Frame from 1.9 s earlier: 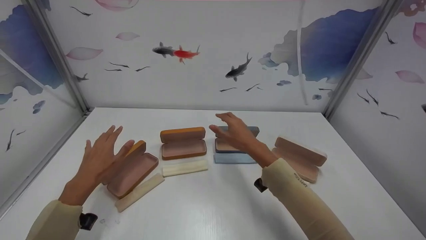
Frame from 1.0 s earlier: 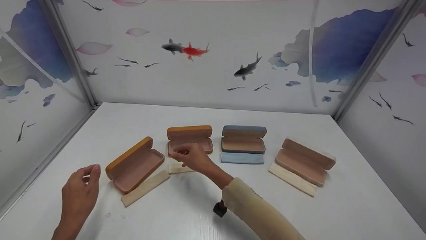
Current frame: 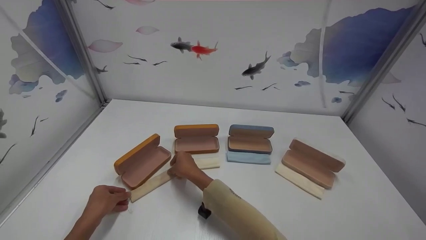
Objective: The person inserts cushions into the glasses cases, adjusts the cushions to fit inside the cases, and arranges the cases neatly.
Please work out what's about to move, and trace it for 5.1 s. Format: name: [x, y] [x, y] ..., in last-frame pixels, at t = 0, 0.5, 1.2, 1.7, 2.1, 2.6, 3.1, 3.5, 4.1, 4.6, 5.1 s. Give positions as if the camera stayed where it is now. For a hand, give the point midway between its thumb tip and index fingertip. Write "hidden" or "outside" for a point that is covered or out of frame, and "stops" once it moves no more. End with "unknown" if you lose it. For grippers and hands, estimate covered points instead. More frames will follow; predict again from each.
folded cream cloth: [151, 185] [151, 185] [149, 176] [147, 166] [145, 165] [143, 167] stops
left hand: [131, 194] [136, 195] [137, 186] [133, 175] [131, 175] [128, 175] [129, 177] [129, 177] [106, 163] [117, 160] [122, 162]
right hand: [174, 170] [174, 173] [175, 162] [167, 150] [166, 148] [163, 152] [164, 153] [167, 149] [163, 137] [160, 138] [159, 144]

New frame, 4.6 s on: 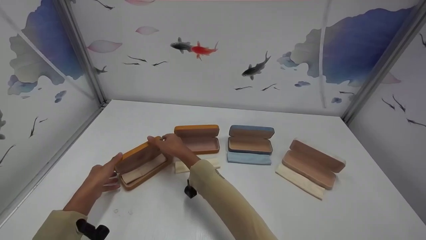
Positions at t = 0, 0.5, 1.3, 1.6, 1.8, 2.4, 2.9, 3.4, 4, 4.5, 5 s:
left hand: [118, 160] [123, 163] [126, 166] [127, 166] [127, 168] [130, 170] [131, 173] [131, 176] [120, 170] [129, 149] [158, 141]
right hand: [160, 139] [159, 145] [162, 152] [162, 153] [161, 154] [163, 156] [165, 154] [167, 156] [169, 152] [186, 141] [210, 137]

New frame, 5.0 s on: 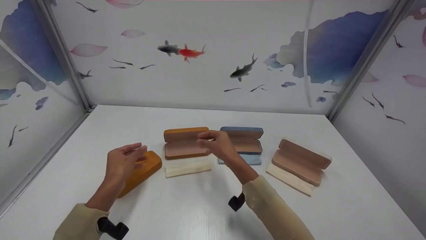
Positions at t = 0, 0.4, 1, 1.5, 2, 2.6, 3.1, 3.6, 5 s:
folded cream cloth: [188, 168] [188, 168] [190, 168] [190, 171] [191, 172] [190, 163] [188, 149] stops
left hand: [148, 145] [161, 150] [170, 168] [174, 172] [175, 172] [171, 161] [170, 146] stops
right hand: [201, 140] [212, 144] [215, 157] [211, 163] [211, 166] [211, 159] [210, 145] stops

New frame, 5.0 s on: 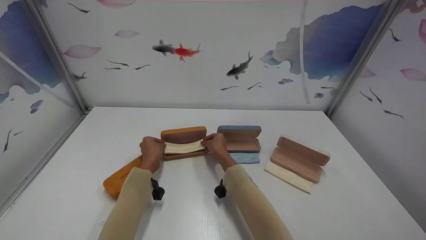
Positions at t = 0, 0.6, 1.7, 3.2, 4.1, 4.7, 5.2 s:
left hand: [167, 144] [161, 141] [170, 133] [172, 141] [171, 144] stops
right hand: [206, 142] [211, 137] [205, 128] [206, 135] [205, 142] stops

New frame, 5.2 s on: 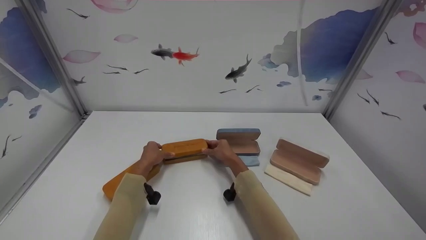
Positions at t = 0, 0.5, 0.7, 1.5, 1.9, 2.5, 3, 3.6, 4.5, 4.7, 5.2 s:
left hand: [171, 151] [171, 152] [171, 153] [171, 149] [172, 140] [187, 134] [211, 140] [220, 158] [222, 163] [222, 162] [221, 157]
right hand: [207, 146] [207, 147] [207, 147] [206, 147] [213, 144] [242, 140] [259, 140] [263, 154] [258, 161] [258, 162] [259, 159]

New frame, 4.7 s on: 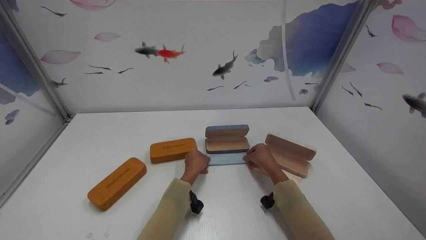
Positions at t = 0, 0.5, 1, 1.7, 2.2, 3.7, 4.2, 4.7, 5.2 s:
folded light blue cloth: [226, 159] [227, 155] [228, 146] stops
left hand: [211, 160] [211, 155] [213, 145] [212, 141] [212, 141] [211, 130] [215, 133] stops
right hand: [247, 158] [248, 154] [249, 144] [248, 139] [248, 140] [252, 126] [248, 126] [248, 128] [247, 130]

